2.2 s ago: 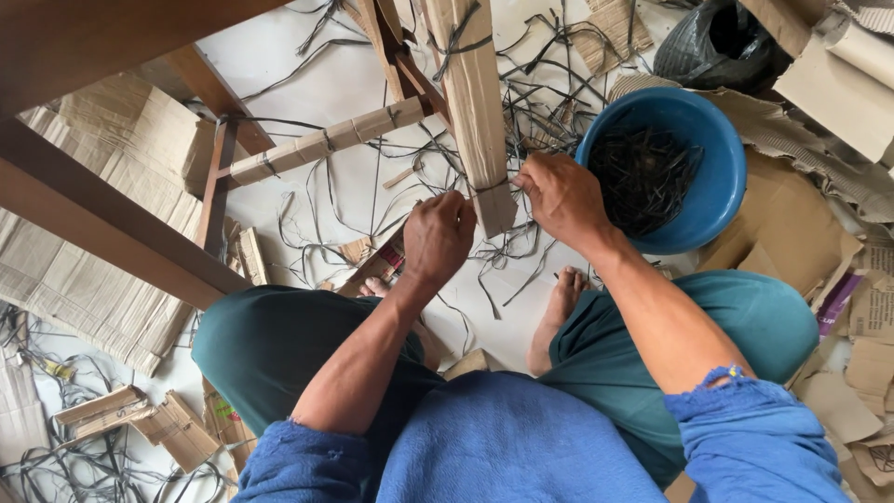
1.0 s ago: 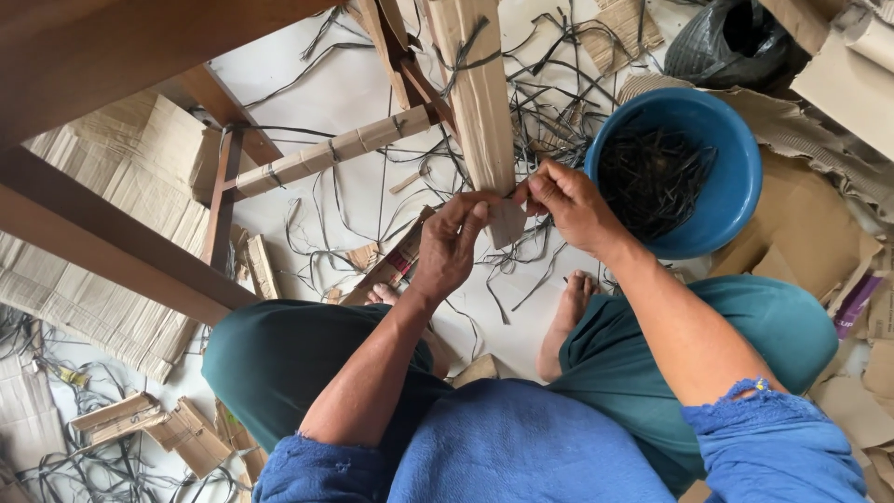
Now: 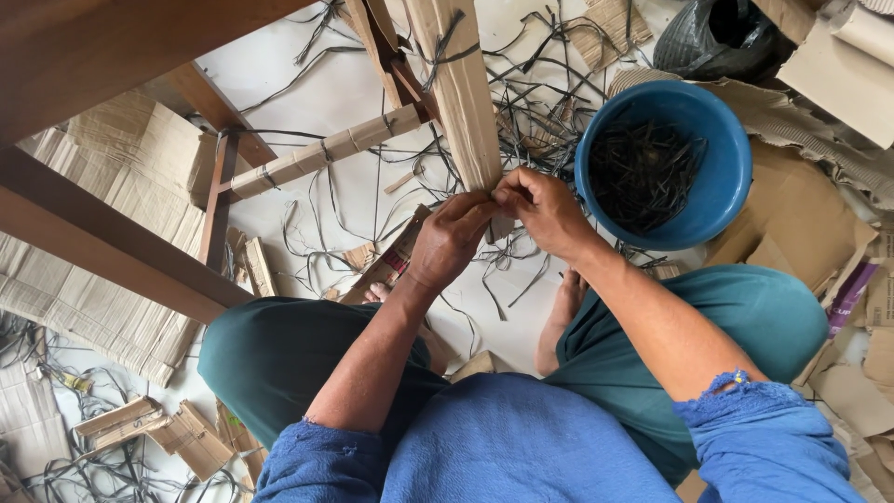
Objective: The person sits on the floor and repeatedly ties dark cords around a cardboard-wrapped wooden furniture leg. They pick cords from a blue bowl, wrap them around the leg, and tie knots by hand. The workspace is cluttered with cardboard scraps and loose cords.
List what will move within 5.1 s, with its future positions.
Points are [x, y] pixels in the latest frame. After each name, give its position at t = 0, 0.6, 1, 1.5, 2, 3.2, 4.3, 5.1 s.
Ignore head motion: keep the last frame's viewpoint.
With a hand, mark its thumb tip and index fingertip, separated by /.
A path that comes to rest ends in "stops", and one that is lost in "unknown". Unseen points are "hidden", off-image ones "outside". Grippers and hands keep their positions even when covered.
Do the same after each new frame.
dark cord: [492, 196] [493, 195] [489, 193] [480, 188] [487, 183] [474, 186] [481, 193] [483, 183]
left hand: [492, 208]/[504, 206] [488, 204]/[499, 206] [486, 204]/[494, 201] [482, 201]/[465, 176] [485, 204]/[482, 182] [463, 193]/[459, 186] [479, 205]/[486, 204] [474, 155]/[444, 128]
right hand: [497, 193]/[496, 194] [502, 193]/[505, 197] [503, 196]/[494, 187] [490, 199]/[488, 190] [495, 193]/[497, 188] [489, 196]/[487, 199] [489, 198]/[489, 197] [488, 174]/[502, 127]

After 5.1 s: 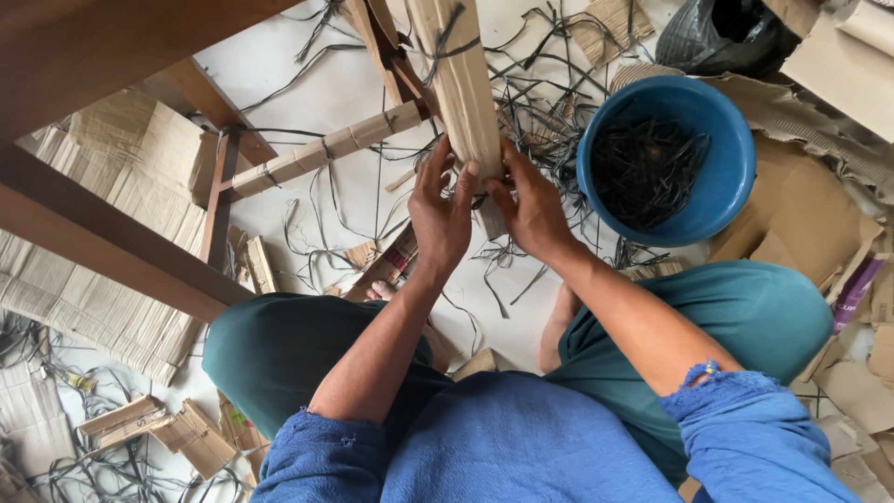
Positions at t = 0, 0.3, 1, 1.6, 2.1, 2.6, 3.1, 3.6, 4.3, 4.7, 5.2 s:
dark cord: hidden hidden hidden [640, 153] [682, 71] [709, 67] [484, 106] [479, 103] [478, 125] stops
left hand: [473, 162]/[443, 135] [493, 154]/[447, 118] [487, 153]/[443, 126] [494, 157]/[448, 128] [487, 147]/[450, 121] [486, 143]/[447, 119] [429, 110]/[449, 124] [390, 106]/[405, 110] [475, 126]/[482, 115] [474, 136]/[485, 121] [458, 127]/[460, 115]
right hand: [488, 180]/[501, 133] [484, 180]/[498, 133] [642, 173]/[638, 173] [653, 167]/[642, 171] [725, 81]/[718, 85] [740, 67]/[736, 85] [487, 115]/[472, 114] [488, 108]/[491, 119] [481, 146]/[489, 157] [493, 107]/[487, 107] [503, 112]/[499, 120]

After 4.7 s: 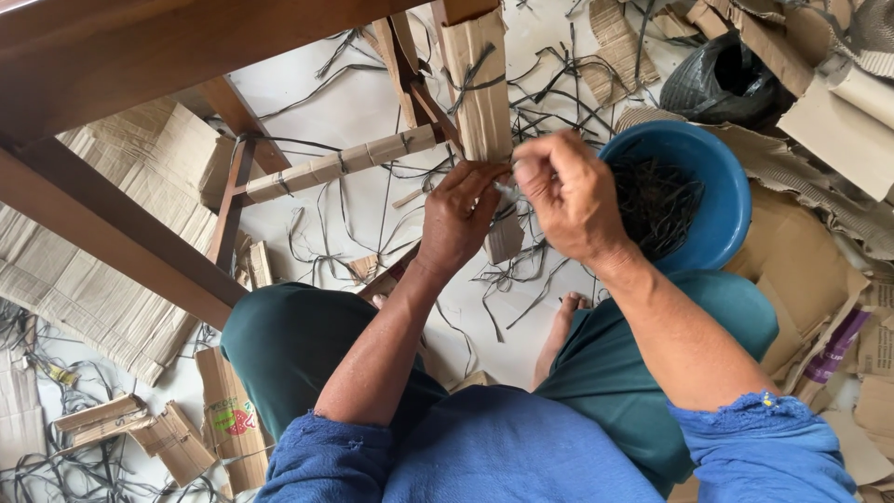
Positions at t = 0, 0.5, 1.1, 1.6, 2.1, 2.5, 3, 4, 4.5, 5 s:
dark cord: [506, 170] [506, 170] [487, 159] [492, 180] [495, 181] [492, 176] [495, 168] [488, 177] [494, 170] [485, 177]
left hand: [500, 179]/[512, 166] [485, 170]/[489, 159] [494, 170]/[478, 141] [488, 192]/[479, 152] [499, 194]/[492, 180] [499, 189]/[497, 191] [466, 177]/[474, 183] [449, 155]/[453, 164] [451, 157]/[460, 163] [492, 181]/[493, 170]
right hand: [524, 157]/[518, 156] [531, 160]/[526, 167] [501, 173]/[495, 166] [513, 171]/[513, 183] [503, 176]/[510, 187] [507, 177]/[507, 180] [523, 160]/[521, 183] [508, 160]/[513, 190] [528, 159]/[529, 185] [485, 185]/[490, 193]

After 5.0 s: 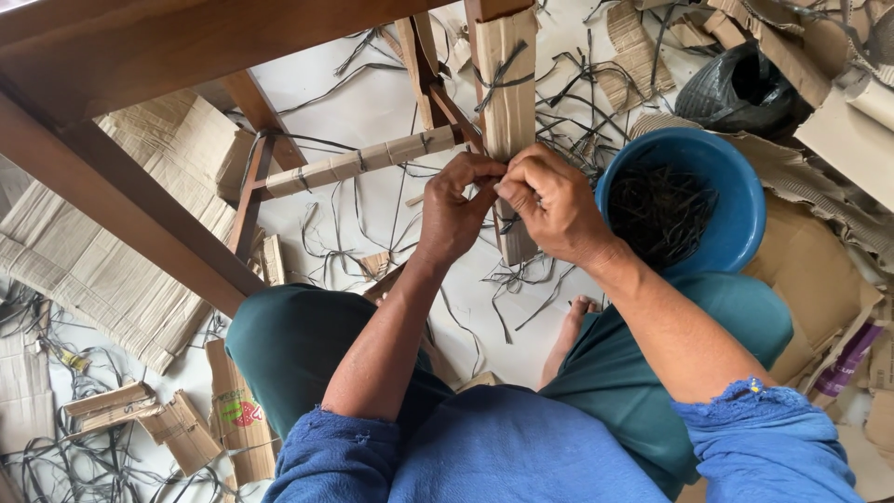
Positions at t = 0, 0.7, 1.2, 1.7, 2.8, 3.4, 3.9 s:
dark cord: [500, 175] [508, 169] [500, 163] [500, 163] [488, 152] [491, 165] [492, 166]
left hand: [507, 178]/[508, 168] [503, 170]/[502, 165] [501, 164]/[498, 156] [499, 166]/[477, 140] [493, 179]/[477, 139] [492, 170]/[498, 179] [494, 174]/[502, 178]
right hand: [501, 182]/[505, 190] [516, 168]/[520, 168] [503, 167]/[500, 161] [509, 169]/[509, 174] [500, 170]/[496, 164] [504, 166]/[500, 169] [504, 166]/[502, 172]

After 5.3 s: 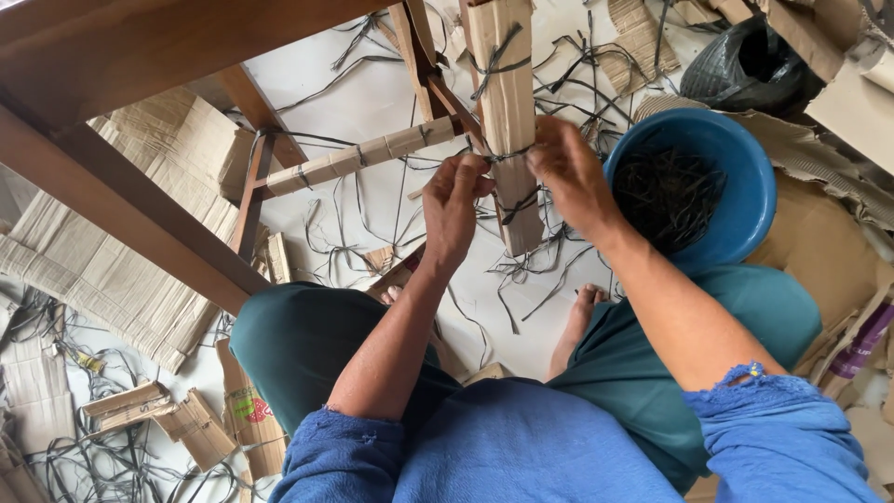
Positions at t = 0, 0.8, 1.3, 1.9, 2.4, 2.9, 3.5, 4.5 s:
wooden table with cardboard-wrapped leg: [302, 108] [302, 108] [302, 108] [302, 108] [302, 108] [268, 119] [220, 132] [172, 208]
dark cord: [508, 155] [475, 157] stops
left hand: [472, 155]/[488, 162] [493, 170]/[478, 154] [394, 208]/[405, 205] [139, 279]/[160, 276] [118, 213]/[66, 225] [120, 214]/[111, 236] [42, 225]/[49, 251] outside
right hand: [531, 144]/[529, 128] [490, 170]/[504, 160] [470, 171]/[488, 159] [465, 178]/[480, 150] [512, 115]/[508, 81] [518, 11]/[425, 71] [427, 36]/[355, 83] [147, 248]/[200, 276]

